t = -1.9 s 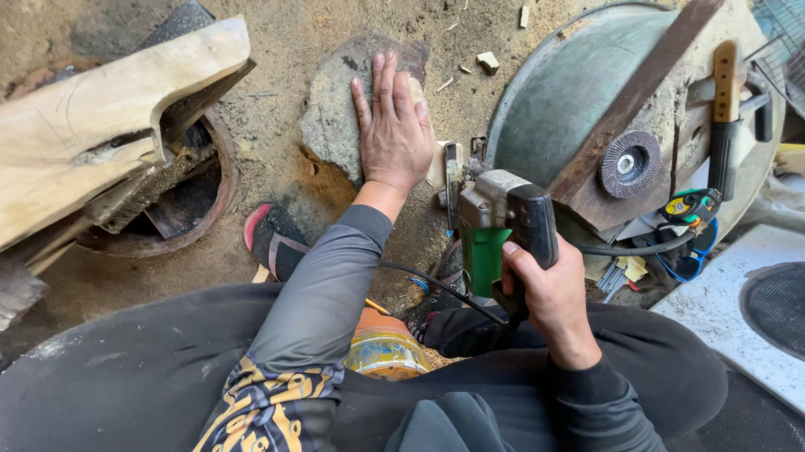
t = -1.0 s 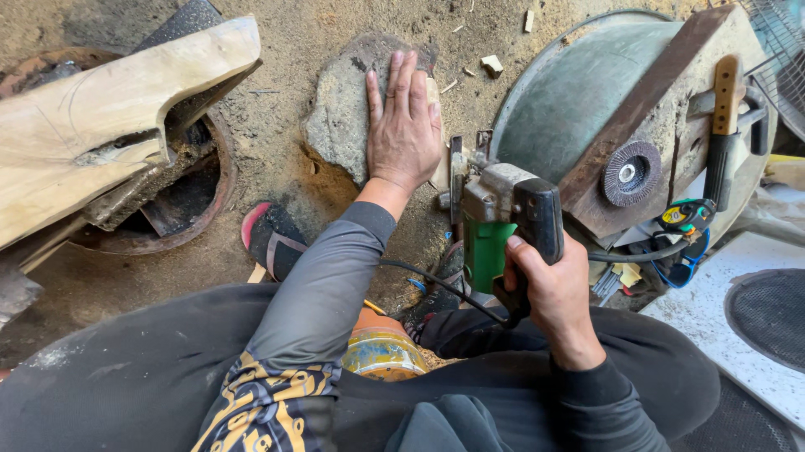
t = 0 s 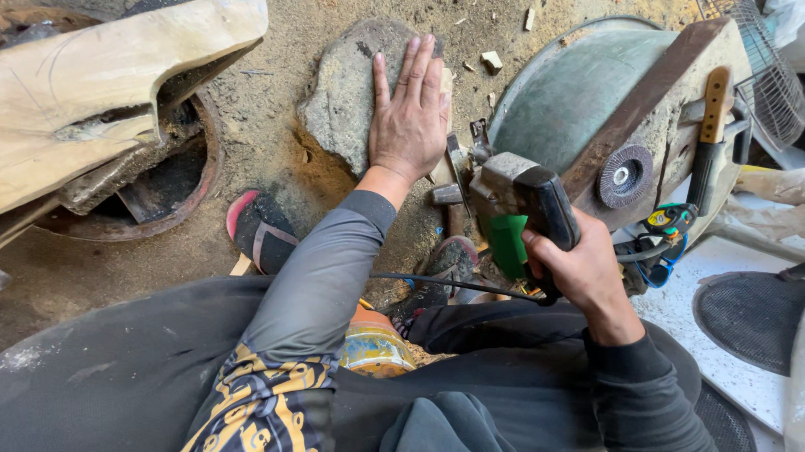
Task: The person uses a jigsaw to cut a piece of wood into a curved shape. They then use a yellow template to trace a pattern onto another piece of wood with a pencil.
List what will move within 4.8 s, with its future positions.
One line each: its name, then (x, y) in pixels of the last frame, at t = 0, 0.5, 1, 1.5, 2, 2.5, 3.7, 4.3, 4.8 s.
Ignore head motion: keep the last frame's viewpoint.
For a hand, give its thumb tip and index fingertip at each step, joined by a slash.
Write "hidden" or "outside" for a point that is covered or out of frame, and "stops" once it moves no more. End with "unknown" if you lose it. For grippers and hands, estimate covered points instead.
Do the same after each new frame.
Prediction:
green electric jigsaw: (513, 210) (517, 206) (619, 229) (694, 324) (663, 329) (649, 326) (646, 314) (661, 323) (636, 315)
small curved wood block: (447, 128) (446, 128) (422, 127) (402, 153) (454, 237) (430, 239) (375, 209) stops
long pale wood plank with notch: (111, 98) (111, 98) (111, 98) (111, 98) (111, 98) (111, 98) (111, 98) (202, 34) (461, 131)
left hand: (447, 96)/(437, 54) (445, 94)/(440, 55) (428, 97)/(409, 61) (334, 109)/(322, 74) (403, 220)/(399, 179) (458, 284)/(486, 249) (325, 101)/(317, 116) (220, 125)/(76, 14) (436, 223)/(404, 166)
right hand: (529, 236)/(530, 234) (528, 229)/(530, 225) (639, 245)/(629, 241) (723, 336)/(703, 330) (686, 331)/(674, 325) (672, 326)/(659, 320) (685, 309)/(672, 307) (687, 320)/(677, 316) (653, 316)/(642, 312)

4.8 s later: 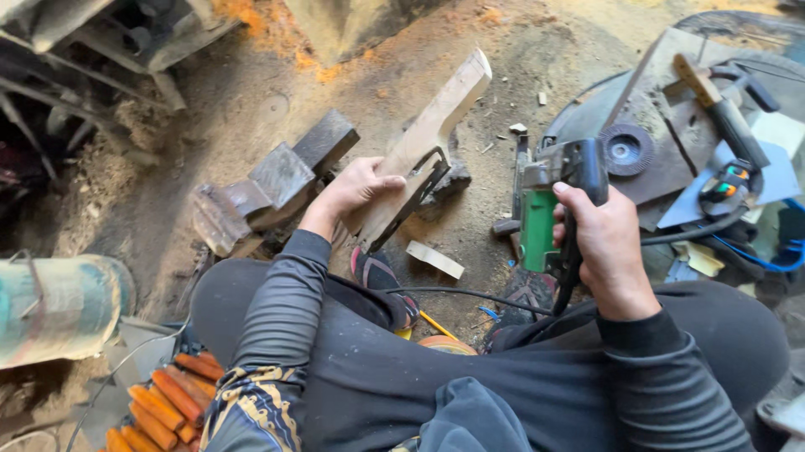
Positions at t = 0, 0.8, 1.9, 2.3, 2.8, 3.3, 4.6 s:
green electric jigsaw: (553, 195) (541, 191) (490, 189) (482, 182) (484, 182) (489, 186) (526, 200)
long pale wood plank with notch: (421, 144) (444, 144) (433, 131) (426, 136) (421, 134) (419, 135) (407, 146)
left hand: (404, 182)/(398, 173) (432, 150)/(422, 138) (417, 129)/(410, 130) (418, 130)/(412, 136) (420, 129)/(414, 133) (421, 130)/(415, 136) (376, 108)/(355, 99)
right hand: (559, 187)/(564, 195) (546, 196)/(551, 203) (497, 204)/(501, 202) (493, 198)/(496, 195) (493, 201)/(498, 199) (502, 211)/(505, 200) (553, 202)/(548, 204)

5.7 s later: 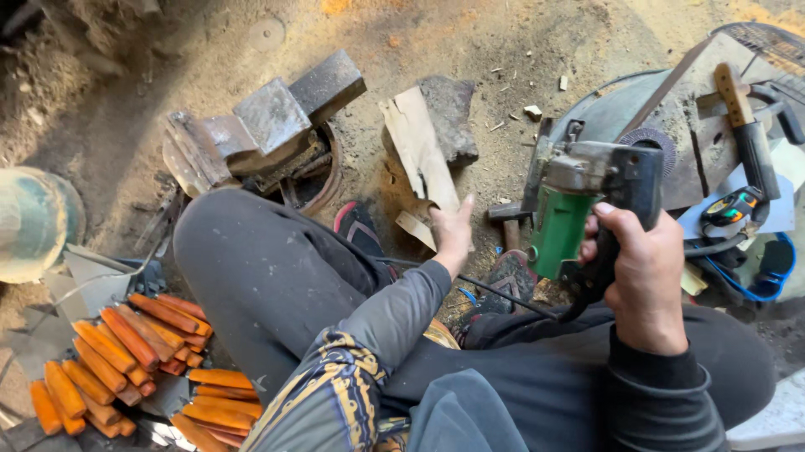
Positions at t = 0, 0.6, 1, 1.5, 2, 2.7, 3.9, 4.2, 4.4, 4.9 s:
green electric jigsaw: (585, 195) (523, 195) (495, 179) (470, 182) (455, 174) (433, 159) (414, 155) (413, 156) (413, 154) (486, 181)
long pale wood plank with notch: (419, 147) (463, 121) (461, 117) (467, 125) (472, 130) (472, 121) (473, 121) (474, 123) (479, 123) (474, 128)
left hand: (469, 198)/(443, 204) (414, 184)/(397, 168) (441, 197)/(427, 184) (460, 208)/(446, 195) (451, 187)/(447, 192) (444, 178)/(449, 201) (445, 176)/(450, 202) (445, 177)/(450, 202) (447, 178)/(451, 204) (449, 169)/(455, 196)
right hand: (604, 206)/(596, 203) (549, 207)/(550, 212) (526, 207)/(530, 211) (504, 215)/(507, 220) (502, 214)/(504, 217) (492, 206)/(493, 210) (487, 200)/(488, 206) (485, 200)/(488, 207) (485, 198)/(487, 204) (519, 211)/(519, 215)

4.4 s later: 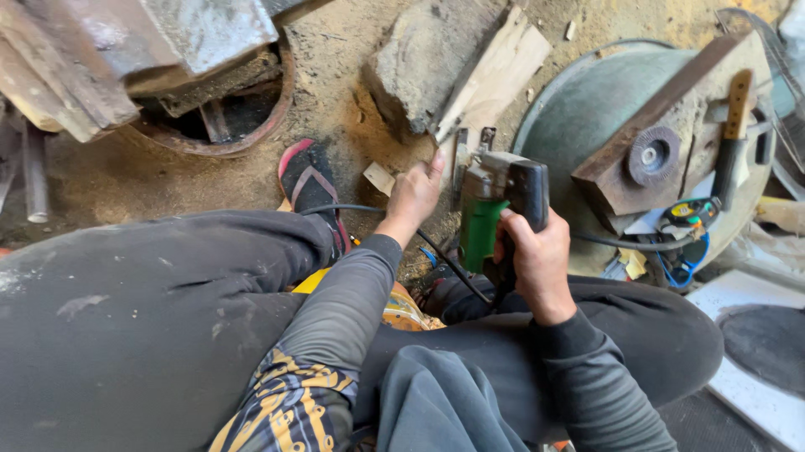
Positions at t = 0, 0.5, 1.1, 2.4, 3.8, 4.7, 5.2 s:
green electric jigsaw: (496, 196) (540, 230) (565, 227) (561, 118) (542, 63) stops
long pale wood plank with notch: (488, 88) (483, 96) (478, 102) (485, 16) (472, 243) (479, 88) (464, 33)
yellow curved template: (311, 281) hidden hidden hidden (335, 296) (500, 200) (490, 89)
left hand: (439, 154)/(431, 179) (447, 146)/(442, 175) (424, 125)/(439, 154) (488, 128)/(449, 124) (536, 203)/(504, 178) (491, 175)/(478, 160) (431, 98)/(421, 100)
right hand: (507, 211)/(506, 217) (547, 236)/(543, 239) (565, 230)/(558, 237) (563, 136)/(563, 127) (342, 282)/(355, 261) (521, 162)/(499, 148) (499, 124)/(500, 106)

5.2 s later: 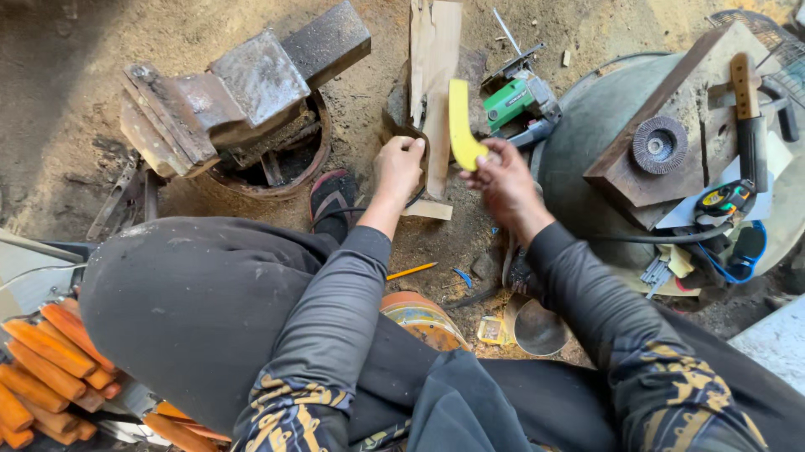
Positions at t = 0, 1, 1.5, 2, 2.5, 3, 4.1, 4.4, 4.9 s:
long pale wood plank with notch: (435, 88) (441, 72) (437, 82) stops
yellow curved template: (462, 126) (471, 174) (456, 145) (441, 150) stops
left hand: (420, 141)/(415, 145) (454, 149)/(462, 148) (418, 141)/(394, 125) (433, 138)/(405, 137) (435, 144)/(408, 139) stops
right hand: (481, 157)/(482, 144) (468, 165)/(459, 166) (460, 159)/(455, 165) (441, 163)/(445, 177) (440, 162)/(446, 174) (439, 162)/(445, 174) (436, 164)/(440, 176) (437, 167)/(445, 178) (445, 162)/(448, 164)

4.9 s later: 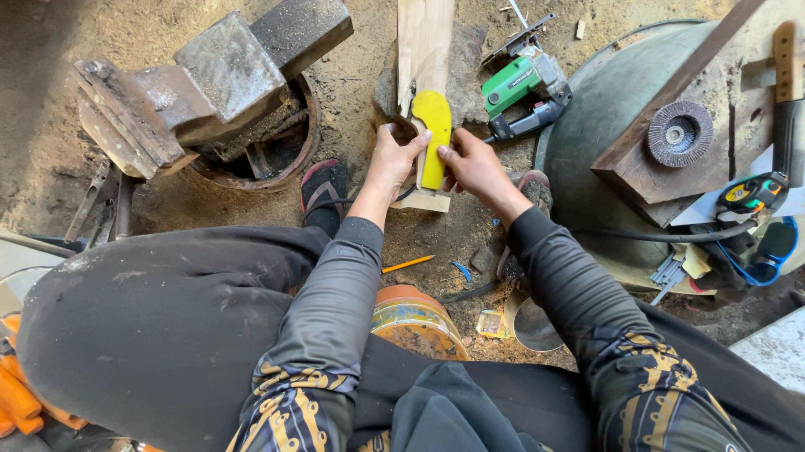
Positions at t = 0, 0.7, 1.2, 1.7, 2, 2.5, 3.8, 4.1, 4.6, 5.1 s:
long pale wood plank with notch: (425, 58) (427, 64) (428, 64) (429, 63) (428, 63) (428, 64) (428, 63) (426, 64) (429, 77) (434, 70)
yellow curved template: (434, 136) (434, 140) (434, 139) (432, 137) (431, 136) (430, 137) (428, 138) (427, 139) (533, 103) (437, 244)
left hand: (427, 134)/(405, 125) (427, 136)/(405, 127) (427, 135)/(406, 128) (428, 135)/(406, 127) (427, 136)/(407, 127) (425, 136)/(406, 127) (423, 138)/(404, 129) (422, 138)/(404, 130) (438, 145)/(397, 142) (424, 169)/(406, 154)
right hand: (440, 150)/(444, 151) (442, 152)/(445, 155) (444, 149)/(443, 154) (440, 148)/(441, 148) (439, 148)/(440, 148) (437, 149)/(439, 149) (434, 151)/(438, 157) (433, 153)/(438, 159) (530, 116)/(523, 123) (470, 212)/(470, 220)

